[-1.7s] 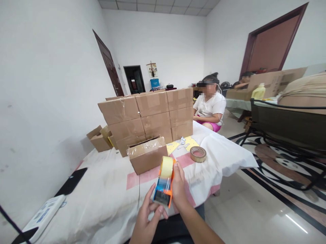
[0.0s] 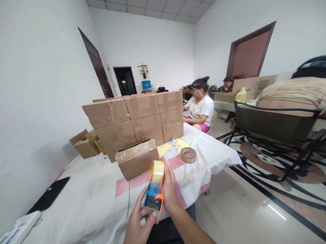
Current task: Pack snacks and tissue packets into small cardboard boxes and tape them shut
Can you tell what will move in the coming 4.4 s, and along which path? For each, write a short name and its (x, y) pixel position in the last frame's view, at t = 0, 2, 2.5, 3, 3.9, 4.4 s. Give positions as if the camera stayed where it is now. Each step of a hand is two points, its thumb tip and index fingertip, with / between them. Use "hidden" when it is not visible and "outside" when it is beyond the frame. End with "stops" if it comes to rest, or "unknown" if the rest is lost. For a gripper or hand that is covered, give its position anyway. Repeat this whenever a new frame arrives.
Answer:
orange and blue tape dispenser: (155, 186) hidden (165, 149) (161, 149) stops
strip of clear tape: hidden hidden hidden (128, 193) (131, 177) (130, 158)
left hand: (155, 206)/(145, 189) (143, 208)/(143, 190) (136, 198)/(134, 195) (131, 191)/(133, 193) (131, 184)/(135, 185) (131, 167)/(128, 158)

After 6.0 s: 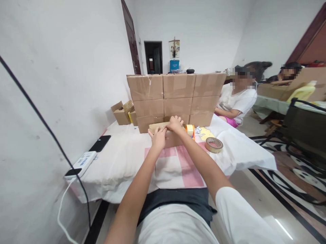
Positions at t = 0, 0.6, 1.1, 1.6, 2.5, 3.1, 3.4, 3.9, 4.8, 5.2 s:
small cardboard box with shiny tape: (166, 135) (167, 134) (167, 134) (168, 134) (164, 135) (163, 134) (161, 133) (161, 134) (158, 137) (158, 138)
small white sticker: hidden hidden hidden hidden (195, 133) (178, 130) (177, 130) (175, 132) (165, 151) (166, 152)
left hand: (166, 137)/(169, 129) (166, 138)/(168, 130) (166, 138)/(168, 130) (166, 138)/(169, 130) (161, 139)/(162, 131) (156, 137)/(156, 128) (155, 136)/(154, 128) (155, 138)/(154, 129) (165, 152)/(158, 141) (166, 152)/(157, 141)
right hand: (166, 127)/(171, 121) (201, 122)/(202, 123) (198, 129)/(199, 128) (197, 129)/(198, 128) (195, 133)/(196, 130) (177, 130)/(178, 127) (176, 130)/(177, 127) (174, 132)/(174, 125) (167, 150)/(169, 141) (166, 151)/(169, 140)

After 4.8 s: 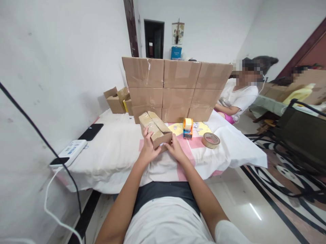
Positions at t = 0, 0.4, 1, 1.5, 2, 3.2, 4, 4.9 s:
small cardboard box with shiny tape: (155, 129) (155, 130) (188, 120) (235, 131) (228, 118) stops
yellow snack box: (127, 106) (127, 106) (127, 106) hidden hidden (126, 99) (107, 94) (156, 138)
small white sticker: (162, 144) (163, 146) hidden hidden hidden hidden hidden (234, 122)
left hand: (161, 145)/(155, 133) (162, 145)/(154, 133) (199, 144)/(196, 131) (248, 145)/(248, 131) (238, 126)/(233, 113) (121, 104)/(108, 100) unknown
right hand: (164, 143)/(166, 134) (163, 144)/(166, 133) (200, 143)/(205, 135) (247, 143)/(254, 141) (237, 147)/(248, 144) (118, 99)/(126, 98) (99, 96)/(100, 95) (147, 143)/(146, 145)

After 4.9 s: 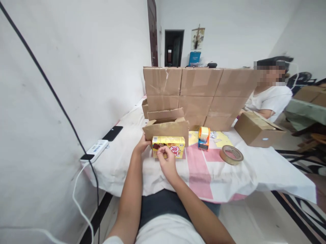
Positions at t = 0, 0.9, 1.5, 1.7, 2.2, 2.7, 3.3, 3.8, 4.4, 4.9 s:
small brown cardboard box: hidden (173, 134) (173, 134) (174, 133) (175, 134) (177, 135) (177, 135) (178, 135) (182, 135) (182, 135)
yellow snack box: (169, 147) (168, 157) (172, 121) (170, 128) (168, 130) (171, 130) (174, 129) (175, 129) (181, 129) (180, 130)
right hand: (159, 152)/(158, 153) (177, 156)/(171, 150) (185, 125)/(181, 116) (182, 130)/(175, 124) (175, 132)/(172, 129) unknown

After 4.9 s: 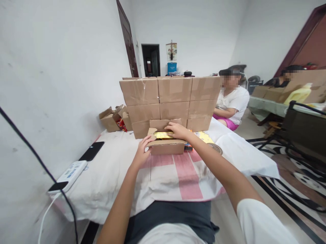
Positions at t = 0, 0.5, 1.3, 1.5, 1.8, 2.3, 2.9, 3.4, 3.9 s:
yellow snack box: (164, 136) (166, 137) (170, 134) (171, 134) (172, 134) (166, 135) (166, 135) (166, 135) hidden
left hand: (152, 147)/(154, 141) (153, 145)/(155, 139) (168, 136)/(172, 134) (169, 137)/(172, 135) (170, 136)/(174, 134) (168, 131)/(169, 127) (150, 133)/(152, 126) (147, 133)/(153, 134) (150, 139)/(154, 132)
right hand: (167, 134)/(164, 130) (182, 125)/(179, 124) (179, 132)/(181, 124) (180, 132)/(181, 125) (180, 133)/(181, 125) (180, 133)/(180, 125) (179, 132)/(178, 124) (183, 139)/(179, 130) (180, 135)/(179, 130)

